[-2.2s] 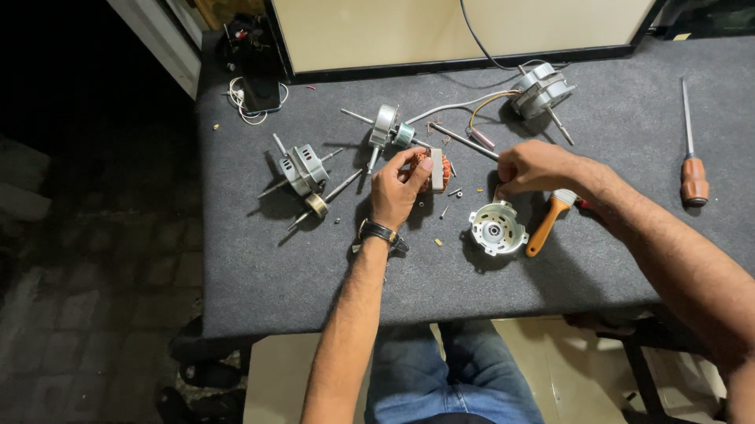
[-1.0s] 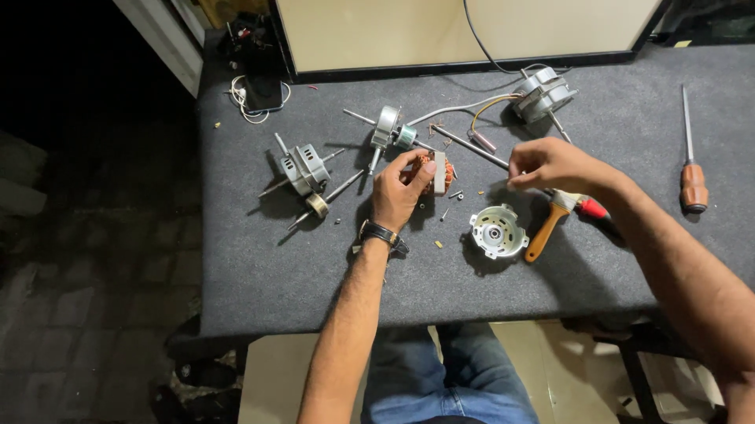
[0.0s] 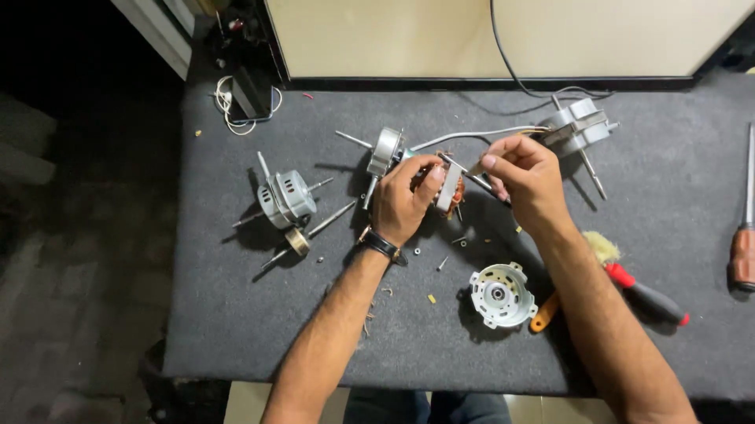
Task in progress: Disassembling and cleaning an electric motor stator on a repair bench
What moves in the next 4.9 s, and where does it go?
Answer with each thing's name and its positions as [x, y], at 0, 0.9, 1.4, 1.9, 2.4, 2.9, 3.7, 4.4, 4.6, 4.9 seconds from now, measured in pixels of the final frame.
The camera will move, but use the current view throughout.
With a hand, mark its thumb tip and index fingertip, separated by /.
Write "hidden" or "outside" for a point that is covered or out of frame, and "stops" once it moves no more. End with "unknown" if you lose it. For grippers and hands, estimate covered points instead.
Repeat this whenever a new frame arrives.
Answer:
small piece of sandpaper: [477, 168] [450, 189] [449, 190] [480, 168] [469, 170] [460, 171] [461, 168] [453, 183] [450, 186] [446, 194]
left hand: [441, 167]/[441, 160] [434, 163]/[438, 158] [434, 161]/[437, 158] [437, 164]/[440, 159] [436, 165]/[442, 165] [434, 164]/[441, 165] [431, 161]/[443, 165] [427, 160]/[439, 166] stops
right hand: [482, 159]/[487, 153] [443, 183]/[449, 177] [444, 182]/[449, 176] [487, 157]/[494, 151] [477, 160]/[482, 158] [467, 158]/[474, 160] [467, 156]/[475, 156] [458, 173]/[464, 174] [454, 176]/[458, 175] [443, 184]/[448, 183]

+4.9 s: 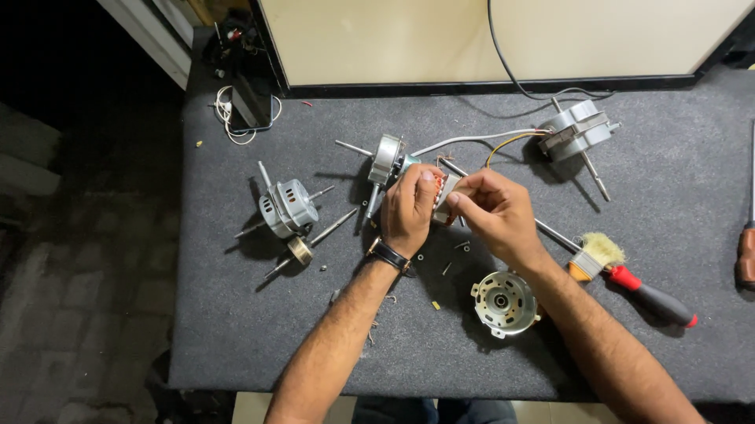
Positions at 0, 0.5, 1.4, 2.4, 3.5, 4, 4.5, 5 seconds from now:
copper-wound motor stator: [445, 198] [444, 197] [448, 201] [445, 197] [444, 200] [445, 200] [430, 195] [440, 215]
small piece of sandpaper: [447, 205] [447, 208] [467, 179] [458, 188] [454, 199] [462, 207] [469, 197] [476, 187]
left hand: [425, 172]/[440, 178] [426, 171]/[440, 177] [428, 172]/[442, 179] [426, 174]/[437, 177] [422, 173]/[439, 180] [421, 171]/[438, 178] [411, 163]/[434, 168] [453, 195]/[455, 186]
right hand: [444, 195]/[449, 194] [443, 201]/[447, 198] [476, 166]/[481, 166] [466, 174]/[471, 177] [458, 190]/[463, 189] [462, 202]/[465, 200] [476, 196]/[481, 188] [476, 196]/[480, 189]

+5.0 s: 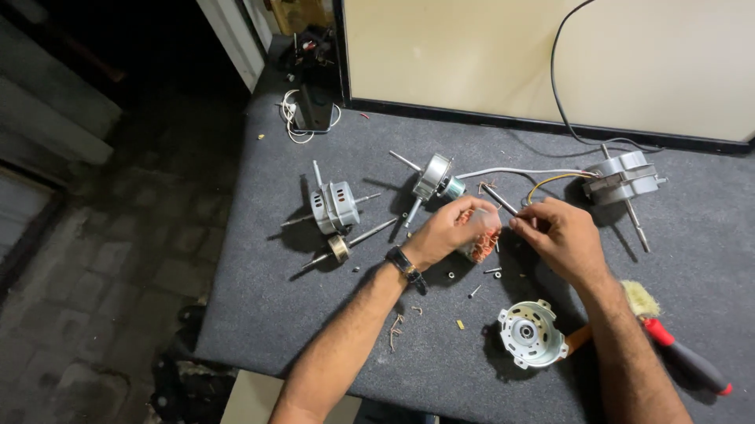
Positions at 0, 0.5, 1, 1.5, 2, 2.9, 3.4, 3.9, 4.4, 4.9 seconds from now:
copper-wound motor stator: [479, 236] [495, 237] [481, 229] stops
small piece of sandpaper: [519, 214] [526, 207] [504, 212] [497, 222] [498, 223] [491, 232] [490, 233] [494, 228] stops
left hand: [497, 218]/[496, 211] [509, 280]/[511, 189] [500, 274]/[499, 204] [500, 272]/[499, 207] [501, 270]/[507, 207] [497, 271]/[511, 206] stops
right hand: [514, 224]/[518, 219] [533, 202]/[533, 201] [514, 210]/[512, 210] [503, 210]/[504, 212] [501, 214]/[506, 218] [489, 221]/[494, 229] [487, 223]/[490, 229] [493, 217]/[498, 225] [491, 217]/[497, 226] [495, 212]/[500, 222]

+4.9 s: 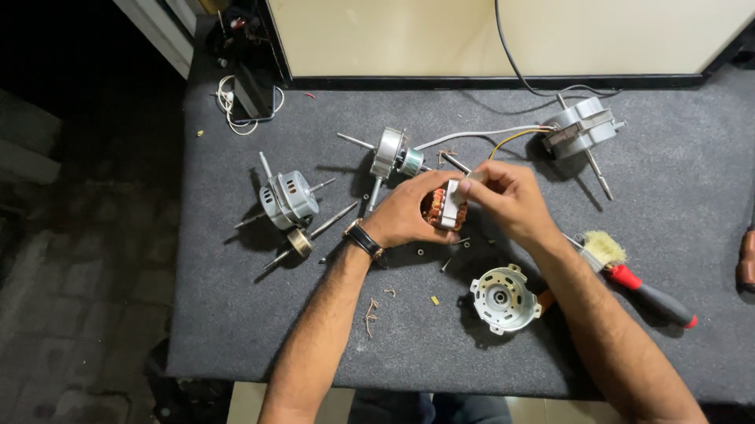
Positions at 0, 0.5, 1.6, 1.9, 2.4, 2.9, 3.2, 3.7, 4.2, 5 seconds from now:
small piece of sandpaper: [458, 196] [458, 191] [448, 209] [451, 201] stops
left hand: [460, 242]/[467, 176] [459, 243]/[468, 176] [459, 242]/[468, 174] [459, 244]/[467, 175] [459, 242]/[467, 173] [458, 242]/[467, 173] [458, 241]/[465, 173] [457, 244]/[465, 175] [458, 242]/[466, 172] [364, 189]/[365, 166]
right hand: [455, 183]/[462, 193] [456, 180]/[463, 189] [448, 199]/[456, 206] [452, 189]/[459, 197] [452, 189]/[459, 197] [445, 199]/[453, 206] [451, 189]/[460, 198] [447, 195]/[457, 205] [447, 192]/[456, 198] [447, 194]/[454, 204]

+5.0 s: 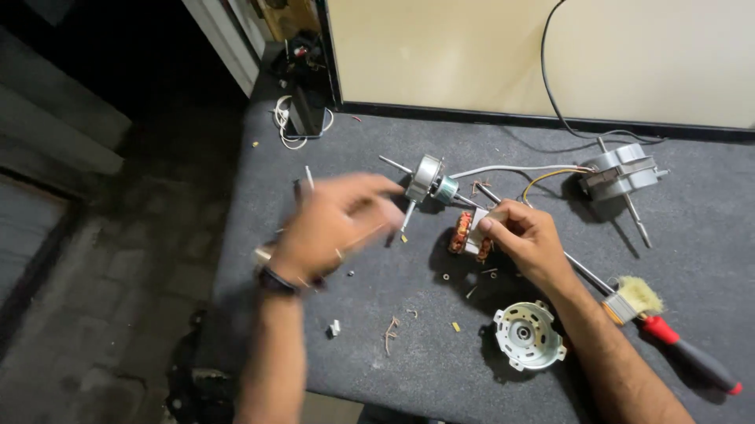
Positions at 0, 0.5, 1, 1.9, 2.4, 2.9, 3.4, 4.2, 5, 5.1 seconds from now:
copper-wound motor stator: [473, 234] [473, 234] [473, 234] [473, 234] [473, 234] [490, 228] [480, 244] [475, 239] stops
small piece of sandpaper: [479, 232] [478, 233] [476, 233] [476, 233] [487, 227] [514, 210] [495, 228] [490, 228] [487, 230] [478, 242]
black smartphone: [307, 111] [311, 90] [311, 85] [306, 87] [312, 92] [324, 101] stops
left hand: [401, 210]/[404, 188] [325, 107]/[291, 99] [325, 106]/[290, 95] [319, 110]/[287, 91] [344, 85]/[337, 71] [504, 273]/[501, 184] [490, 284]/[495, 223] [483, 277]/[493, 219] stops
right hand: [478, 223]/[484, 235] [475, 223]/[479, 233] [477, 224]/[481, 234] [478, 222]/[482, 232] [490, 215]/[495, 226] [519, 200]/[525, 206] [494, 215]/[498, 222] [488, 218]/[492, 224] [488, 220]/[495, 230] [475, 233]/[485, 240]

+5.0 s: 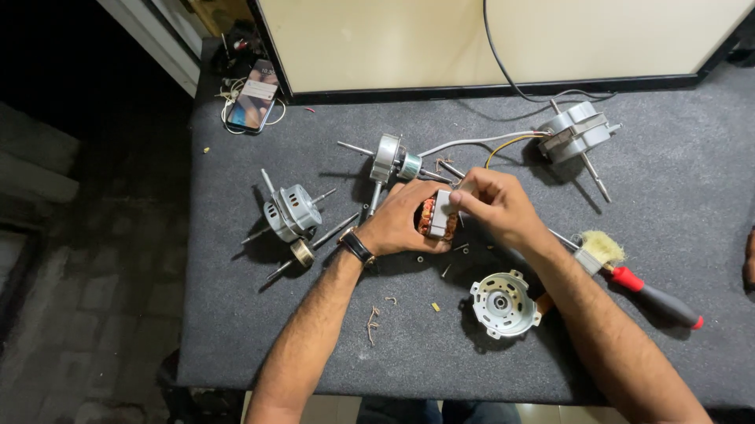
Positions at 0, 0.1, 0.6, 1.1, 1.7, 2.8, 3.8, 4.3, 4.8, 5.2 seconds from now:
right hand: [447, 196]/[456, 204] [436, 211]/[447, 216] [440, 210]/[449, 217] [445, 205]/[454, 211] [441, 205]/[447, 213] [443, 201]/[448, 208] [445, 200]/[452, 209] [445, 199]/[451, 207] [453, 188]/[458, 198] [443, 201]/[450, 210]

